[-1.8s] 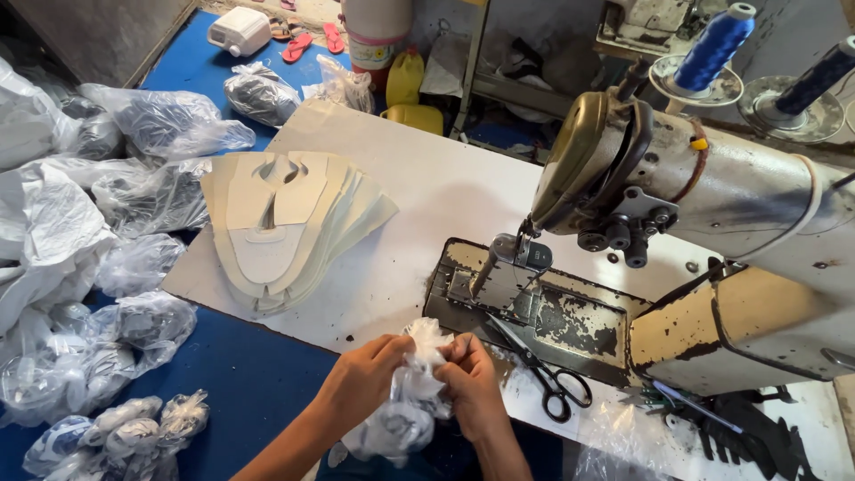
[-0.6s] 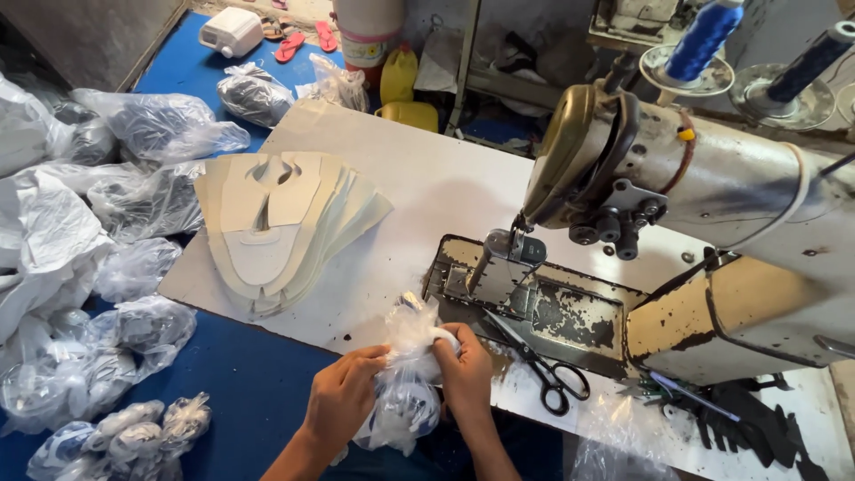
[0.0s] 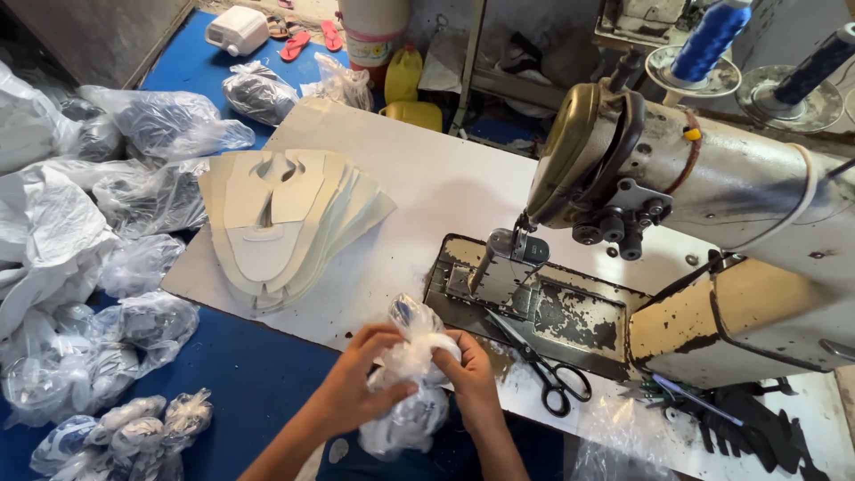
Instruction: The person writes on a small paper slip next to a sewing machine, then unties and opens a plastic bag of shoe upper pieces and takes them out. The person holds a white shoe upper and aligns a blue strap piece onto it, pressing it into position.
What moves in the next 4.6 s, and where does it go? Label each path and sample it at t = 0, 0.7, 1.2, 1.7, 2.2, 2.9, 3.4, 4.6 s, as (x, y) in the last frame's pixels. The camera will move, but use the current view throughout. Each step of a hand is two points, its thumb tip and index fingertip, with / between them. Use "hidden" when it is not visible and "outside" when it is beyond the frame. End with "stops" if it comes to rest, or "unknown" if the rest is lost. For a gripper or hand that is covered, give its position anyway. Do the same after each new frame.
clear plastic bag of blue pieces: (406, 381) (394, 351) (427, 338) (412, 293) (398, 265) (400, 267) (409, 263) (398, 314)
left hand: (414, 388)/(407, 340) (365, 321)/(368, 312) (378, 322)/(383, 320) (420, 352)/(409, 326) (414, 320)/(432, 299) (386, 335)/(373, 323) (378, 298)/(377, 290) (309, 304)/(307, 289)
right hand: (434, 352)/(431, 340) (423, 380)/(445, 332) (483, 356)/(458, 364) (448, 341)/(458, 321) (425, 327)/(442, 305) (451, 322)/(447, 311) (412, 307)/(415, 293) (497, 325)/(507, 313)

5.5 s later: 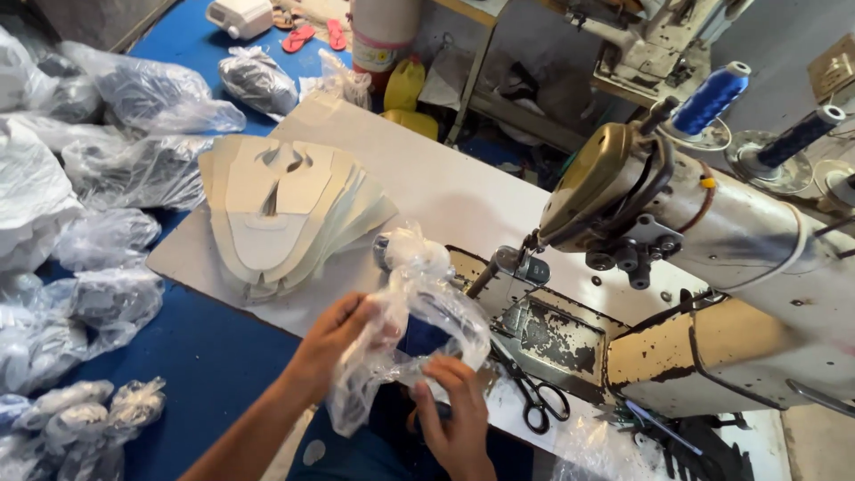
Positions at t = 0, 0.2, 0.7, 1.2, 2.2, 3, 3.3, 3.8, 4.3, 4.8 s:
clear plastic bag of blue pieces: (414, 327) (406, 330) (425, 303) (402, 253) stops
white shoe upper: (271, 207) (271, 207) (271, 207) (271, 207) (271, 207) (254, 205) (231, 221) (430, 402) (472, 401) (452, 394)
blue angled strap piece: hidden hidden hidden hidden hidden (454, 357) (484, 378) (572, 414) (547, 430) (495, 415)
left hand: (373, 313)/(382, 318) (356, 286)/(365, 287) (410, 368)/(415, 330) (379, 281)/(371, 249) unknown
right hand: (423, 380)/(429, 363) (426, 348)/(430, 340) (419, 328)/(442, 277) (418, 282)/(430, 246) (433, 277)/(441, 271) (452, 369)/(446, 358) (481, 386)/(475, 375) (566, 427)/(564, 419) (540, 436)/(536, 425) (497, 423)/(498, 415)

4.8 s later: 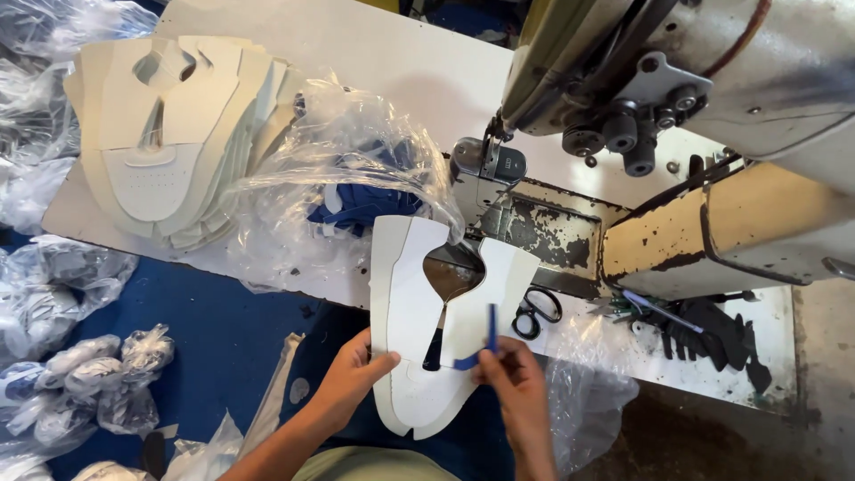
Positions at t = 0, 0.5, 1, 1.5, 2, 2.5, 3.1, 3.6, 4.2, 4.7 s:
blue angled strap piece: (488, 345) (441, 341) (425, 333) (419, 333) (441, 338) (422, 342) (418, 331) (405, 331) (417, 328) (417, 334)
left hand: (396, 356)/(403, 335) (397, 352)/(410, 341) (402, 358)/(412, 343) (407, 364)/(415, 347) (405, 364)/(413, 347) (397, 360)/(413, 347) (393, 360)/(406, 341) (393, 367)/(408, 354) (400, 358)/(414, 348) (409, 359)/(414, 346)
right hand: (490, 354)/(491, 344) (442, 355)/(439, 341) (429, 350)/(431, 329) (424, 352)/(427, 328) (434, 352)/(442, 354) (428, 357)/(434, 339) (425, 357)/(431, 343) (414, 356)/(421, 344) (425, 353)/(431, 343) (428, 363)/(432, 352)

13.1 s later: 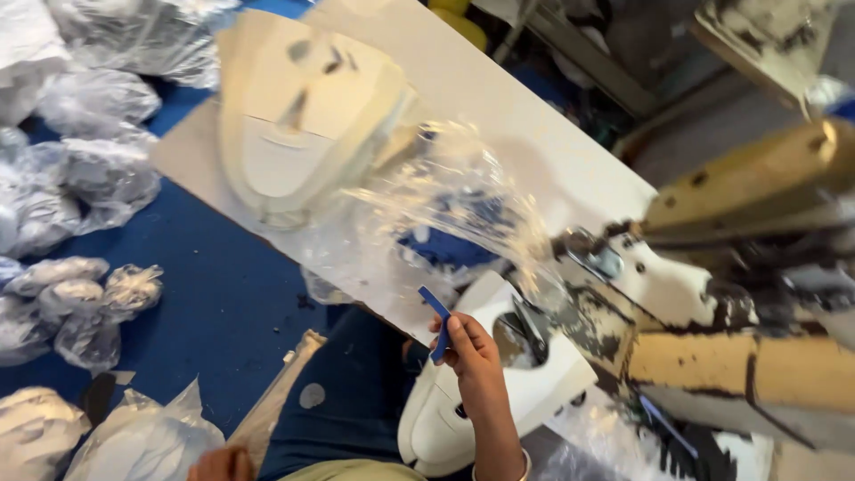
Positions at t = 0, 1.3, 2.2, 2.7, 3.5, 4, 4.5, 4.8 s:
white shoe upper: (492, 377) (511, 377) (508, 373) (503, 370) (498, 368) stops
blue angled strap piece: (442, 318) (482, 373) (477, 372) (476, 372) (482, 365) stops
left hand: (240, 461)/(238, 454) (465, 383)/(468, 368) (470, 398)/(465, 370) (467, 399)/(463, 376) (472, 402)/(462, 378) stops
right hand: (459, 321)/(440, 319) (492, 389)/(489, 374) (482, 384)/(484, 375) (485, 387)/(492, 362) (493, 382)/(493, 375) (494, 380)/(495, 375) (486, 387)/(491, 375) (485, 388)/(493, 375)

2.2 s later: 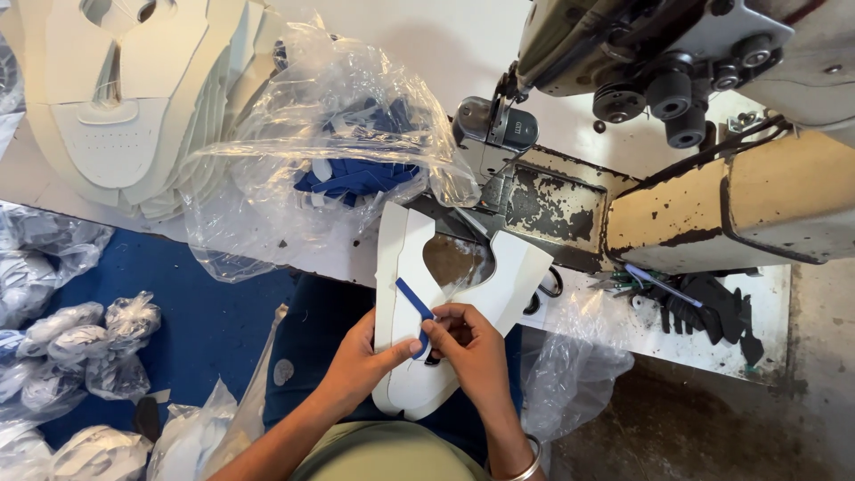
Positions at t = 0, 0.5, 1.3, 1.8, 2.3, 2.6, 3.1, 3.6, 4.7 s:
white shoe upper: (445, 307) (438, 305) (429, 305) stops
left hand: (416, 342)/(412, 314) (413, 344)/(410, 320) (415, 345)/(407, 323) (412, 347)/(409, 328) (410, 346)/(405, 328) (410, 347)/(406, 328) (407, 344)/(408, 327) (406, 347)/(406, 326) (392, 336)/(406, 325)

